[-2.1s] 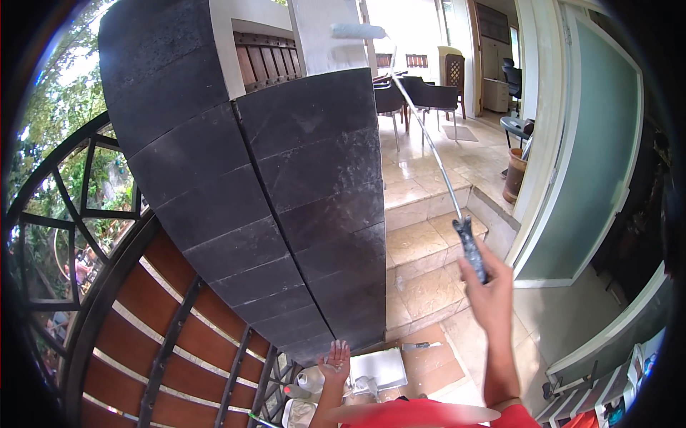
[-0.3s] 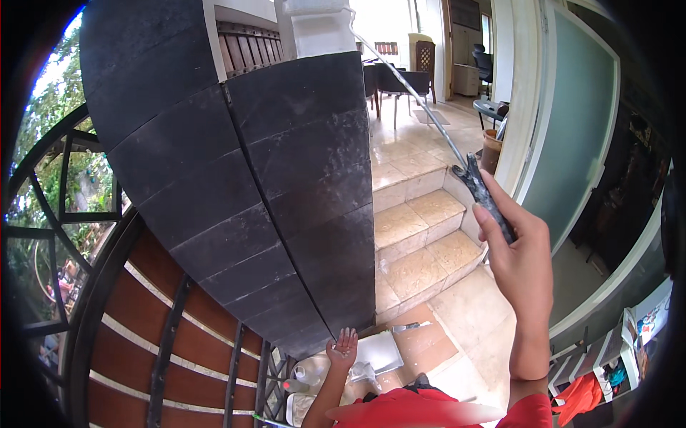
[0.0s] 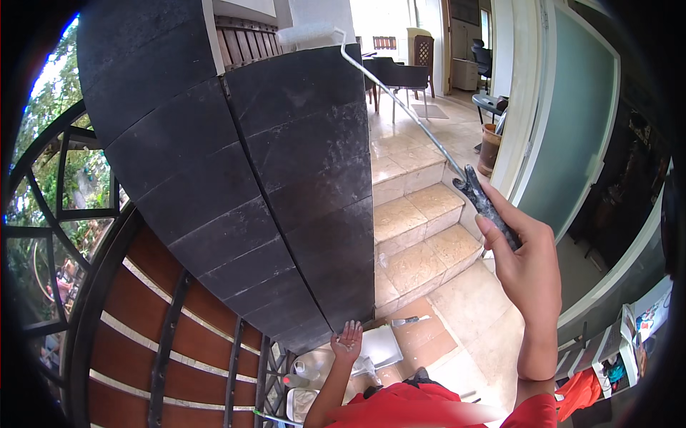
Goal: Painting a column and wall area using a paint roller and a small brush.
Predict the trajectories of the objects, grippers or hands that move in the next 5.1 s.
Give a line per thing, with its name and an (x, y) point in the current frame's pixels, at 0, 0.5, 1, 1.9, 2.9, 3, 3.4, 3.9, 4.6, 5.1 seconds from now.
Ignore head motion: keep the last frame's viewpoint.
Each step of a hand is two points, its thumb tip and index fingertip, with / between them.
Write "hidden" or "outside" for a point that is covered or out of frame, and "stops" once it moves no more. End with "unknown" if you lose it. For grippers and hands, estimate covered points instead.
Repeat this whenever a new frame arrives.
long-handled mini paint roller: (427, 131) (411, 119) outside (469, 105) (441, 116) (435, 108) (429, 47) outside outside outside
left hand: (333, 333)/(347, 322) (329, 332)/(343, 322) (314, 337)/(327, 324) (324, 341)/(337, 331) (324, 341)/(338, 332) (324, 340)/(338, 331) (324, 334)/(339, 325) (319, 339)/(332, 327) (315, 328)/(326, 316) (319, 342)/(330, 326)
right hand: (488, 221)/(491, 186) (471, 204)/(472, 174) (385, 32)/(392, 27) (523, 198)/(526, 168) (497, 199)/(498, 170) (489, 189)/(490, 162) (469, 118)/(472, 97) (437, 53)/(443, 40) (409, 24)/(415, 14) (440, 35)/(446, 21)

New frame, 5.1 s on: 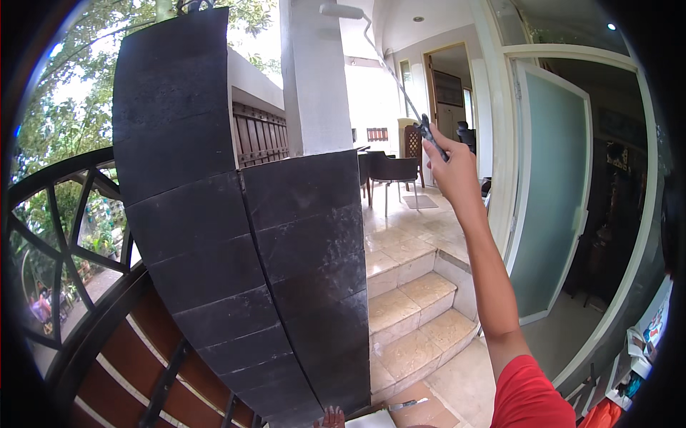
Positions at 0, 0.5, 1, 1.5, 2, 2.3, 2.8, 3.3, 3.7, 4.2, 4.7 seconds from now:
long-handled mini paint roller: (401, 86) (373, 28) (400, 101) (374, 158) (356, 98) (350, 24) (342, 76) (326, 22) (334, 66) (326, 24) (381, 78)
left hand: (316, 423)/(328, 408) (319, 417)/(325, 417) outside/(321, 427) (336, 342)/(348, 340) (376, 278)/(377, 266) (345, 312)/(349, 304) (358, 220)/(354, 206) (299, 250)/(296, 233) (302, 288)/(307, 273) (292, 317)/(299, 304) (379, 218)/(374, 207)
right hand: (427, 143)/(432, 128) (396, 69)/(403, 69) (433, 165)/(437, 150) (404, 217)/(397, 203) (366, 131)/(364, 131) (358, 56)/(360, 70) (351, 108)/(353, 132) (330, 50)/(331, 70) (343, 103)/(349, 116) (328, 53)/(330, 75) (381, 113)/(382, 128)

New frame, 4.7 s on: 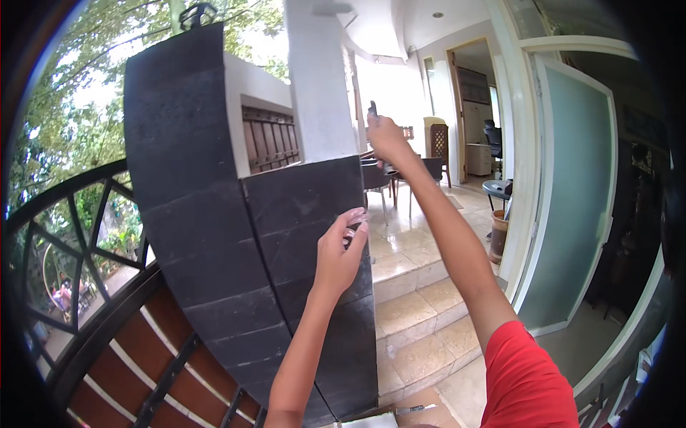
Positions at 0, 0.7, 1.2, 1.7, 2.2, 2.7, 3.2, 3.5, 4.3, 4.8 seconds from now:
long-handled mini paint roller: (363, 81) (322, 1) (348, 94) (329, 11) (358, 142) (344, 111) (338, 33) (360, 17) outside (328, 4)
left hand: (356, 229)/(354, 217) (329, 281)/(332, 273) (365, 316)/(370, 309) (329, 332)/(335, 323) (337, 340)/(345, 332) (346, 345)/(355, 338) (331, 350)/(339, 344) unknown
right hand: (364, 118)/(369, 133) (327, 41)/(329, 51) (357, 127)/(362, 142) (336, 42)/(339, 58) (370, 192)/(376, 200) (353, 146)/(360, 158) (347, 64)/(346, 78) (367, 47)/(368, 61) (344, 11)/(349, 23) (339, 27)/(342, 38)

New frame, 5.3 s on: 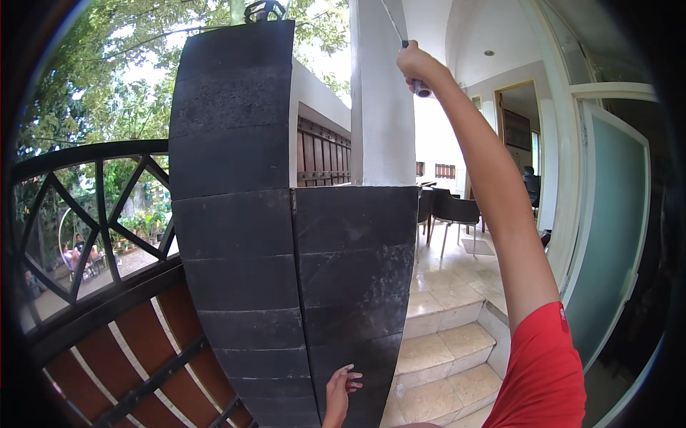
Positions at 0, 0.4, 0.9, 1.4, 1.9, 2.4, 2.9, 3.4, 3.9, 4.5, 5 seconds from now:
long-handled mini paint roller: (394, 25) (389, 1) (396, 6) (400, 1) (400, 8) (422, 11) outside outside (425, 0) outside (423, 3)
right hand: (405, 60)/(413, 49) (399, 32)/(397, 39) (403, 31)/(403, 36) (417, 27)/(411, 13) (412, 40)/(411, 36) (434, 41)/(437, 35) outside outside/(426, 1) (438, 27)/(438, 26) (432, 18)/(434, 23) (432, 27)/(431, 27)

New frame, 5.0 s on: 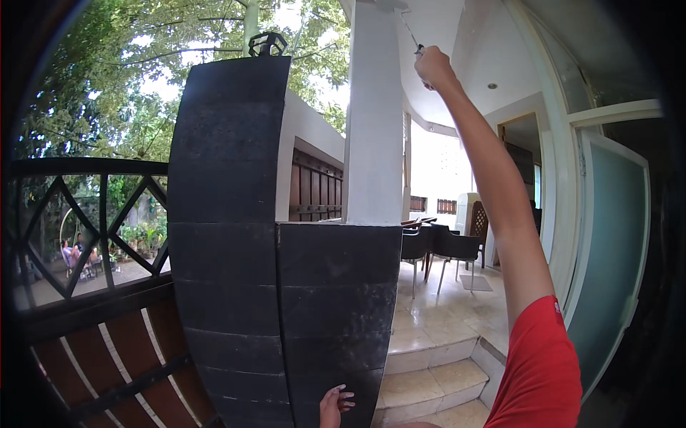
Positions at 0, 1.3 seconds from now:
long-handled mini paint roller: (413, 37) (472, 272)
left hand: (335, 390)/(345, 387) outside
right hand: (421, 62)/(421, 62) (460, 316)/(458, 328)

